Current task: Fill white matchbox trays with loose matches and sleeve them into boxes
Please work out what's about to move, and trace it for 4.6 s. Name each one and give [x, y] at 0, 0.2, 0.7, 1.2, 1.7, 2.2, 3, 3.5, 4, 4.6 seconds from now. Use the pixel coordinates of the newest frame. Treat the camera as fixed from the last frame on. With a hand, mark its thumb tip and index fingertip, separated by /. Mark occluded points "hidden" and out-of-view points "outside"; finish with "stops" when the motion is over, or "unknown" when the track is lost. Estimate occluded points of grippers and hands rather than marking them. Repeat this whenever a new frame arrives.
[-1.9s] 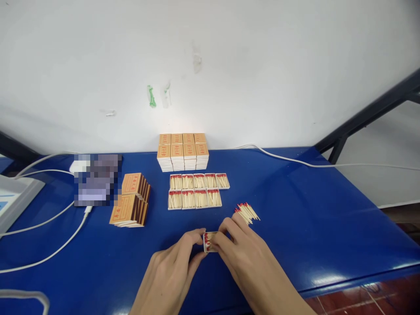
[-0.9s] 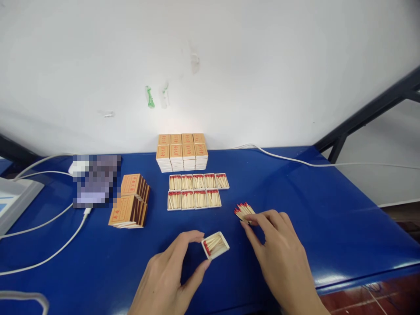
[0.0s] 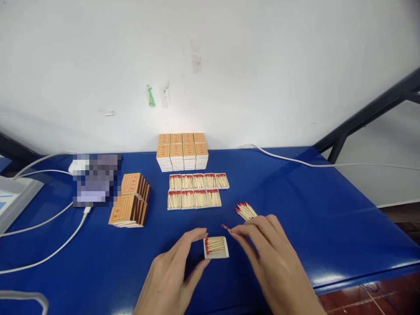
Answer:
small bunch of red-tipped matches: [229, 230] [214, 248] hidden hidden hidden hidden hidden hidden hidden hidden
small bunch of red-tipped matches: hidden hidden hidden hidden [244, 217] [232, 226] [215, 247] hidden hidden hidden
small bunch of red-tipped matches: hidden hidden hidden hidden hidden hidden hidden [244, 214] [238, 221] [212, 244]
left hand: [207, 256]/[205, 231] [205, 255]/[204, 230] [204, 257]/[206, 232] [204, 256]/[208, 235] [202, 256]/[206, 234] [203, 254]/[207, 231] [204, 255]/[209, 234] [205, 255]/[211, 245] [205, 253]/[211, 240] [202, 252]/[204, 223]
right hand: [242, 234]/[229, 235] [229, 251]/[215, 254] [231, 254]/[218, 250] [244, 223]/[238, 225] [248, 217]/[246, 225] [240, 228]/[233, 234] [236, 246]/[222, 254] [246, 215]/[247, 216] [244, 222]/[243, 231] [221, 246]/[213, 252]

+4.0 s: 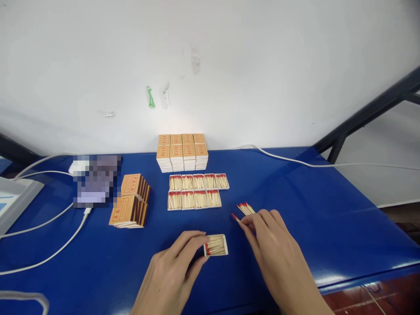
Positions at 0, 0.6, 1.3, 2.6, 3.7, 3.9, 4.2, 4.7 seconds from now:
small bunch of red-tipped matches: [239, 221] [212, 244] [213, 246] hidden hidden hidden hidden hidden
small bunch of red-tipped matches: hidden hidden hidden [247, 211] [205, 242] [209, 241] stops
left hand: [205, 253]/[212, 241] [203, 252]/[204, 223] [203, 254]/[205, 225] [205, 252]/[208, 229] [201, 250]/[204, 227] stops
right hand: [244, 222]/[243, 232] [222, 246]/[214, 252] [216, 242]/[212, 254] [251, 214]/[251, 213] [214, 237]/[210, 246] [220, 236]/[213, 244] [215, 239]/[212, 246] [214, 236]/[212, 245]

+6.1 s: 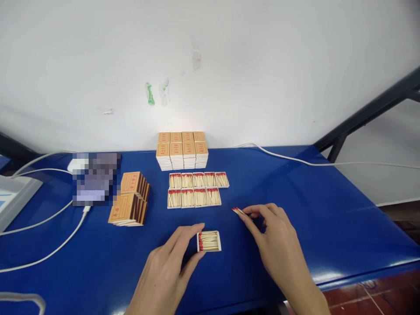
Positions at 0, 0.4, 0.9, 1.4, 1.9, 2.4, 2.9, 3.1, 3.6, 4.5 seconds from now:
small bunch of red-tipped matches: [241, 213] [239, 218] [230, 225] [209, 241] hidden hidden hidden hidden hidden hidden
left hand: [202, 250]/[204, 225] [202, 249]/[204, 224] [201, 250]/[204, 225] [200, 247]/[205, 226] [201, 248]/[205, 225] [202, 250]/[205, 228] [200, 249]/[210, 244] [198, 248]/[211, 247] [200, 248]/[212, 237] [202, 249]/[206, 237]
right hand: [242, 210]/[243, 213] [241, 216]/[242, 221] [238, 227]/[231, 228] [220, 236]/[210, 236] [226, 237]/[218, 234] [221, 237]/[218, 237] [214, 244]/[213, 238] [216, 243]/[215, 244] [218, 232]/[217, 240] [211, 238]/[220, 247]

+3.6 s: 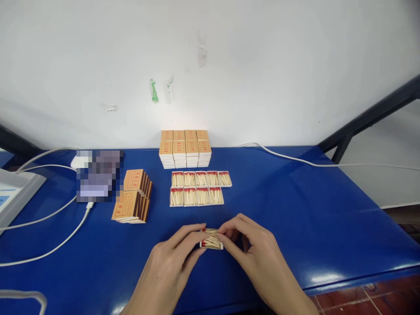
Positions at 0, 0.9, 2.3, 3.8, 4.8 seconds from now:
white matchbox tray: [211, 239] [207, 237] [209, 239] [206, 235] [235, 226]
left hand: [203, 246]/[215, 235] [204, 248]/[209, 235] [198, 253]/[203, 223] [198, 250]/[201, 229] [201, 254]/[205, 230]
right hand: [221, 231]/[219, 239] [214, 236]/[222, 246] [213, 252]/[208, 219] [221, 244]/[209, 217] [236, 232]/[240, 220]

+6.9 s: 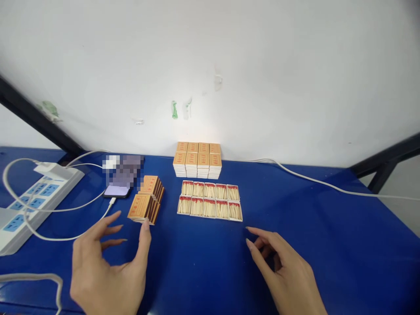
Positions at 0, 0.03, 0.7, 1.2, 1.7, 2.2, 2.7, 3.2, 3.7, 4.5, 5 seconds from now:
white matchbox tray: [235, 212] [235, 212] [235, 212] [235, 212] [235, 212] [236, 211] [240, 220] [244, 223] [219, 258] [218, 264] [212, 270]
orange matchbox sleeve: [139, 207] [139, 207] [142, 215] [196, 254] [195, 253] [197, 252] [195, 252] [192, 249] [192, 250] [193, 258] [200, 263]
left hand: [142, 220]/[114, 213] [144, 215]/[115, 208] [143, 233]/[129, 217] [187, 270]/[188, 240] [188, 263]/[195, 242] [193, 261]/[200, 242] [192, 259]/[200, 240] [195, 256]/[202, 237] [193, 259]/[199, 235] [194, 267]/[203, 241] [205, 275]/[191, 220]
right hand: [248, 240]/[246, 231] [248, 240]/[246, 231] [243, 246]/[242, 234] [245, 242]/[243, 232] [248, 229]/[245, 222] [248, 229]/[240, 219] [240, 227]/[253, 215] [246, 228]/[250, 221] [226, 268]/[222, 247] [226, 271]/[218, 249] [212, 290]/[215, 256]

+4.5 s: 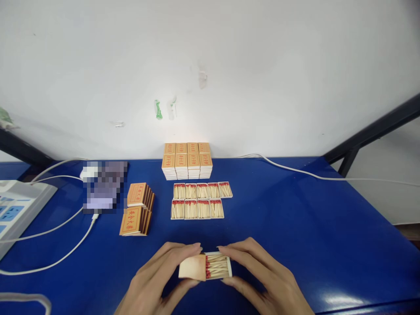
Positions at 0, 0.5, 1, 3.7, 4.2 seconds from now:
white matchbox tray: [218, 266] [213, 274] [215, 294] hidden hidden
orange matchbox sleeve: [193, 268] [201, 272] [204, 283] [214, 166] [214, 160]
left hand: [195, 276]/[201, 248] [207, 284]/[187, 228] [200, 291]/[191, 231] unknown
right hand: [227, 274]/[217, 253] [215, 298]/[216, 262] outside/[213, 274] [217, 170]/[214, 165] [212, 161]/[213, 155]

